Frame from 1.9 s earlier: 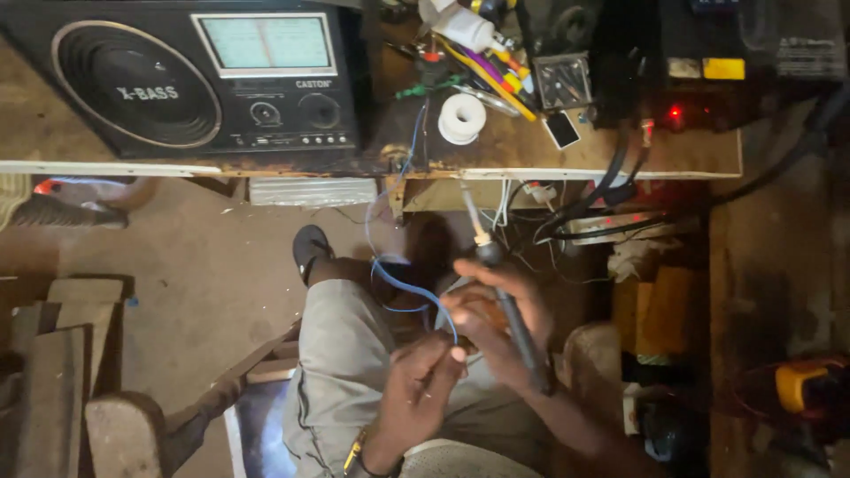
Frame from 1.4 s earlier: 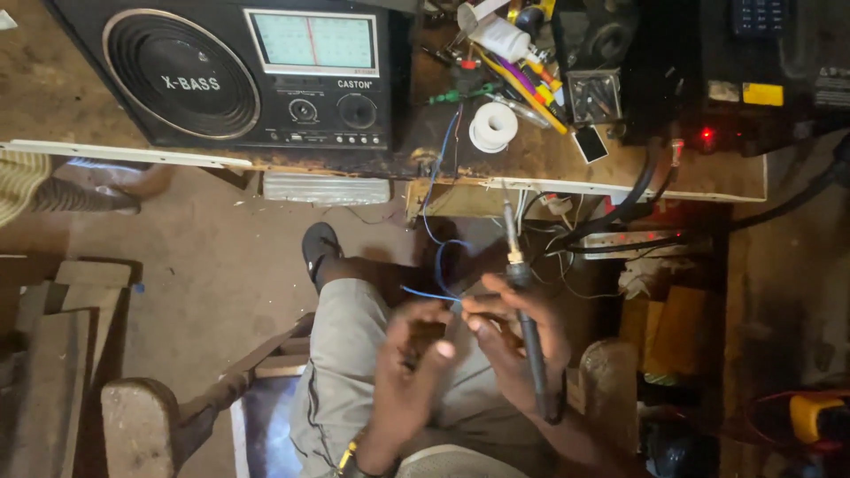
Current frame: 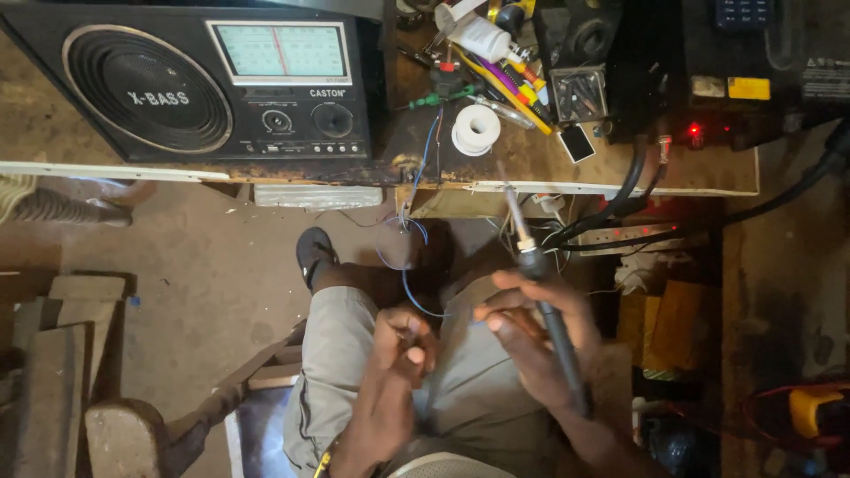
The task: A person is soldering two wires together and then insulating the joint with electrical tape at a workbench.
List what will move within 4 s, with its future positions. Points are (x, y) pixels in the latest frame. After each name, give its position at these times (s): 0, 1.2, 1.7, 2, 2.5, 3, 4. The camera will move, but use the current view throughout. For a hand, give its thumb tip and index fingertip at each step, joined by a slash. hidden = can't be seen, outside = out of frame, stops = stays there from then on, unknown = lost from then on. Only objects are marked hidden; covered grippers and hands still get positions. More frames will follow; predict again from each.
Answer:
black-handled soldering iron: (539, 276) (642, 257) (601, 266) (591, 261) (620, 297) (598, 296) (592, 293)
thin blue wire: (406, 275) (494, 257) (452, 240) (419, 250) (467, 231) (456, 241) (459, 236)
left hand: (413, 351)/(424, 336) (520, 176)/(536, 152) (527, 285)/(529, 277) (506, 283)/(501, 296) (509, 265)/(511, 269) (512, 259)/(511, 261) (514, 257)/(512, 260)
right hand: (492, 326)/(523, 291) (578, 278)/(628, 274) (549, 281)/(573, 269) (558, 282)/(577, 269) (634, 314)/(634, 297) (609, 310)/(612, 288) (599, 309)/(604, 286)

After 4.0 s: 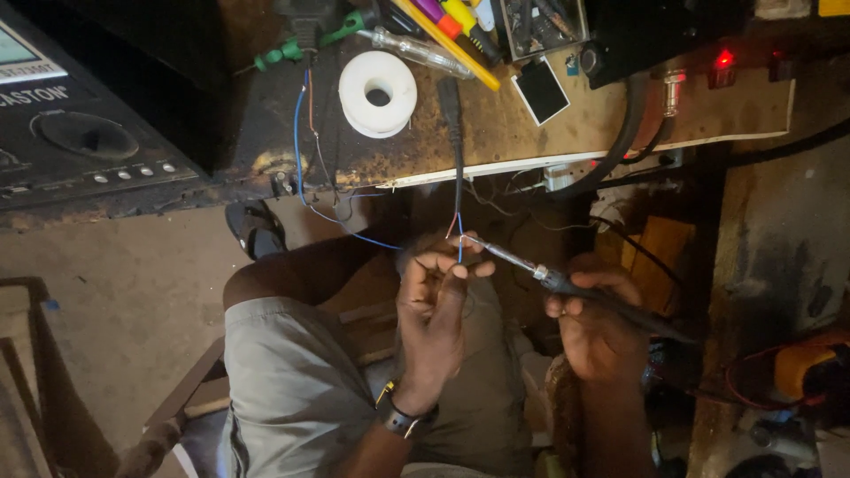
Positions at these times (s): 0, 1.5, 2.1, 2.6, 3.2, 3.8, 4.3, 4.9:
black-handled soldering iron: (563, 285) (560, 286) (558, 285) (554, 285) (552, 286) stops
left hand: (460, 265)/(457, 268) (456, 266)/(456, 267) (452, 266)/(452, 267) (449, 266)/(449, 267) (446, 268)/(448, 267) (444, 266)/(448, 266) stops
right hand: (573, 304)/(578, 278) (569, 306)/(575, 287) (571, 309)/(577, 287) (568, 314)/(573, 293) (564, 312)/(573, 292) (560, 314)/(567, 293) stops

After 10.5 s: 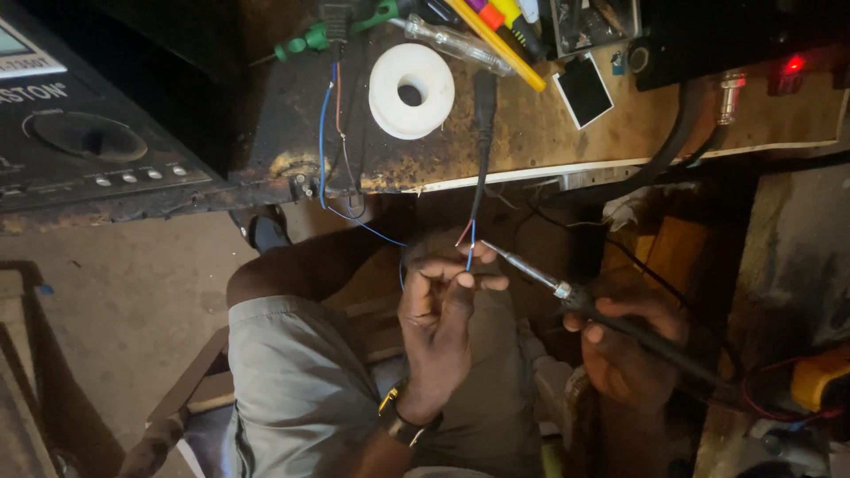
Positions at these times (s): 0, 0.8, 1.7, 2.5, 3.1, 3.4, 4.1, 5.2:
black-handled soldering iron: (580, 303) (581, 303) (590, 294) (601, 290) (609, 296) (621, 285) (615, 284) (517, 345)
thin brown wire: (356, 186) (356, 186) (356, 186) (356, 186) (381, 191) (380, 187) (384, 187) (358, 256)
left hand: (465, 279)/(467, 278) (467, 279)/(470, 279) (471, 272)/(475, 243) (355, 293)/(366, 282) (391, 265)/(394, 257) (385, 262)/(380, 243) (384, 231)/(377, 237) (381, 278)/(378, 263)
right hand: (591, 330)/(603, 309) (594, 332)/(606, 313) (603, 324)/(615, 304) (624, 283)/(579, 320) (631, 333)/(638, 298) (643, 325)/(649, 287) (636, 320)/(642, 283) (542, 388)/(523, 336)

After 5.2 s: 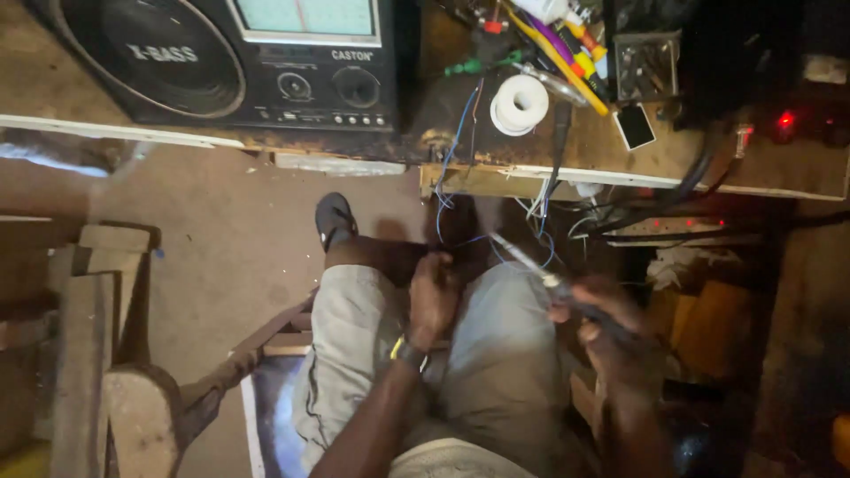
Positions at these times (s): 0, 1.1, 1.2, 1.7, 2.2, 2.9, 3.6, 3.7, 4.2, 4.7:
black-handled soldering iron: (568, 295) (535, 313) (541, 308) (514, 342) (527, 324) (564, 309) (545, 326) (552, 312) (596, 279) (538, 301)
thin brown wire: (440, 239) (459, 295) (464, 298) (427, 316) (451, 339) (408, 295) (460, 369) (419, 341) (404, 317) (407, 348)
left hand: (449, 269)/(448, 258) (506, 387)/(517, 375) (508, 386)/(518, 374) (387, 308)/(394, 293) (448, 339)/(458, 338) (423, 332)/(421, 326) (491, 379)/(497, 393) (493, 389)/(502, 396) (505, 394)/(512, 382) (498, 374)/(512, 357)
right hand: (585, 327)/(573, 291) (513, 351)/(528, 324) (518, 346)/(531, 314) (528, 387)/(514, 340) (516, 376)/(529, 332) (542, 346)/(567, 323) (516, 359)/(544, 333) (527, 349)/(552, 321) (557, 288)/(577, 296) (528, 330)/(547, 304)

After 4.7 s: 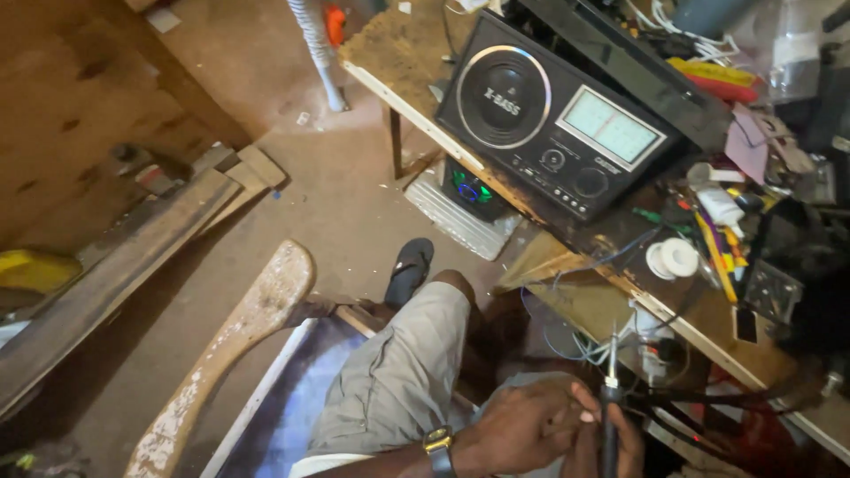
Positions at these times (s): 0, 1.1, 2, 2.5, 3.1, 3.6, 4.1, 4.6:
black-handled soldering iron: (611, 402) (706, 433) (692, 422) (679, 421) (715, 426) (684, 406) (660, 412) (652, 406)
thin brown wire: (511, 361) hidden (497, 348) (501, 341) (508, 330) (503, 320) stops
left hand: (581, 420)/(595, 416) (565, 441)/(571, 440) (558, 438)/(572, 411) unknown
right hand: (588, 421)/(618, 408) (725, 426)/(745, 422) (689, 431)/(650, 433) (644, 403)/(610, 419) (705, 417)/(676, 420) (695, 422)/(652, 397) (662, 423)/(630, 400) (608, 448)/(656, 416)

